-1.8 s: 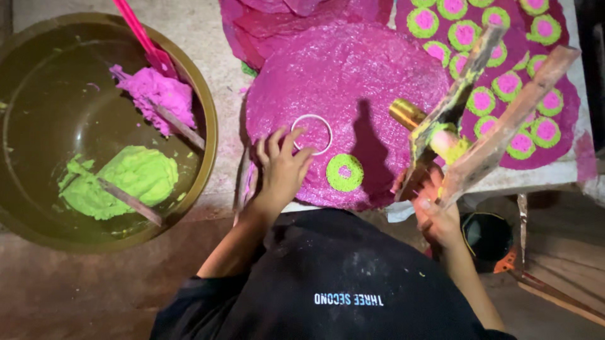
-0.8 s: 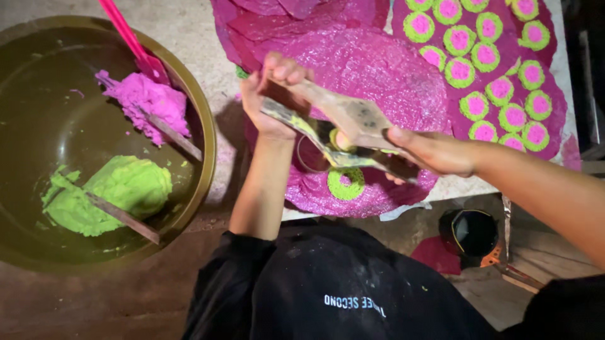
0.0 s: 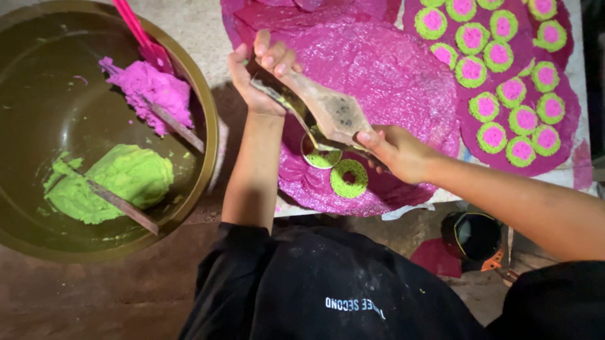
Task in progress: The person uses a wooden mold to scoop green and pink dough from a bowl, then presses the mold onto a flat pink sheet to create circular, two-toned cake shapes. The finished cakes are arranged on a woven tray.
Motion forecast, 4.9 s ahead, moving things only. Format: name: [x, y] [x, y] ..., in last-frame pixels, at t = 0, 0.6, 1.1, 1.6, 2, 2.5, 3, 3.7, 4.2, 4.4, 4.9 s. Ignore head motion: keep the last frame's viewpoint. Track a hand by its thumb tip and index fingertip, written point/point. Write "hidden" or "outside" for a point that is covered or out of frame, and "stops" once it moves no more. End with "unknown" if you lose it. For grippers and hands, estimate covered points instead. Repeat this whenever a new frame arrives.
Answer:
wooden dough press with brass nozzle: [323, 115] [443, 125] [473, 150] [457, 153] [359, 154] [304, 136] [311, 121] [416, 115] [468, 132] [389, 140] outside
white plastic ring: [321, 149] [326, 148] [301, 104] [307, 137] [308, 153] [308, 153] [308, 153] [307, 149] [320, 94] [310, 107] [310, 107]
left hand: [244, 48]/[258, 56] [329, 174]/[322, 112] [287, 116]/[246, 70] [303, 161]/[306, 157] [278, 120]/[299, 94] [204, 89]/[230, 100] [223, 74]/[240, 89] [314, 169]/[301, 112] [327, 133]/[317, 61] [358, 185]/[365, 132] outside
right hand: [363, 131]/[368, 158] [498, 162]/[427, 160] [506, 208]/[437, 172] [488, 207]/[421, 175] [415, 175]/[379, 179] [338, 145]/[350, 161] [340, 136]/[356, 139] [468, 145]/[429, 162] [484, 181]/[439, 181] [424, 211]/[420, 195] outside

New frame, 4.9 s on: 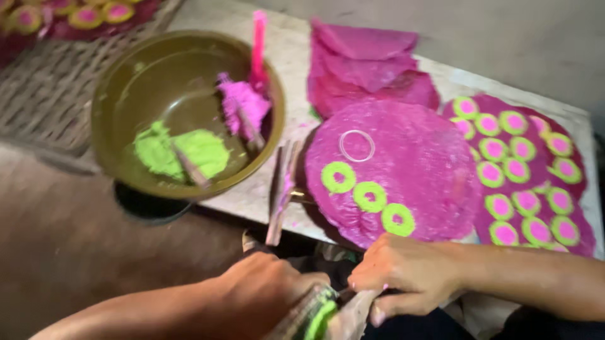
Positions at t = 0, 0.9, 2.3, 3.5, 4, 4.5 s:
wooden dough press with brass nozzle: [326, 316] [73, 122] [151, 146] [109, 139] [77, 121] [87, 100]
flat wooden dough stick: [190, 167] [224, 180] [215, 139] [218, 136] [220, 130] [205, 139]
left hand: [296, 315]/[304, 294] [107, 137]/[84, 118] [162, 158]/[156, 125] [123, 145]/[110, 107] [106, 123]/[89, 102] [115, 113]/[89, 85]
right hand: [380, 328]/[379, 291] [194, 160]/[206, 151] [168, 151]/[163, 141] [160, 149]/[151, 133] [181, 138]/[169, 122] [184, 147]/[171, 125]

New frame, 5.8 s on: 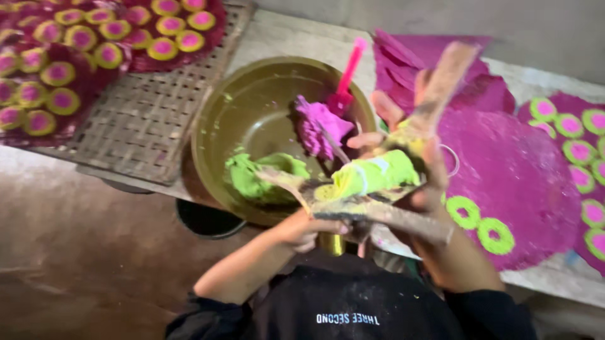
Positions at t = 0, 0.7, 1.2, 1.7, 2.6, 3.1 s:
wooden dough press with brass nozzle: [373, 179] [498, 250] [595, 218] [593, 211] [534, 193] [488, 172]
round pink plastic sheet: [492, 187] [492, 187] [470, 179] [488, 168] [513, 153] [513, 153]
left hand: [344, 228]/[359, 198] [485, 273]/[490, 253] [418, 155]/[403, 141] [439, 203]/[428, 165] [477, 134]/[507, 118] [430, 114]/[443, 109]
right hand: [425, 166]/[423, 79] [567, 288]/[551, 223] [597, 292]/[557, 242] [581, 272]/[545, 229] [591, 217]/[532, 234] [534, 185]/[507, 220]

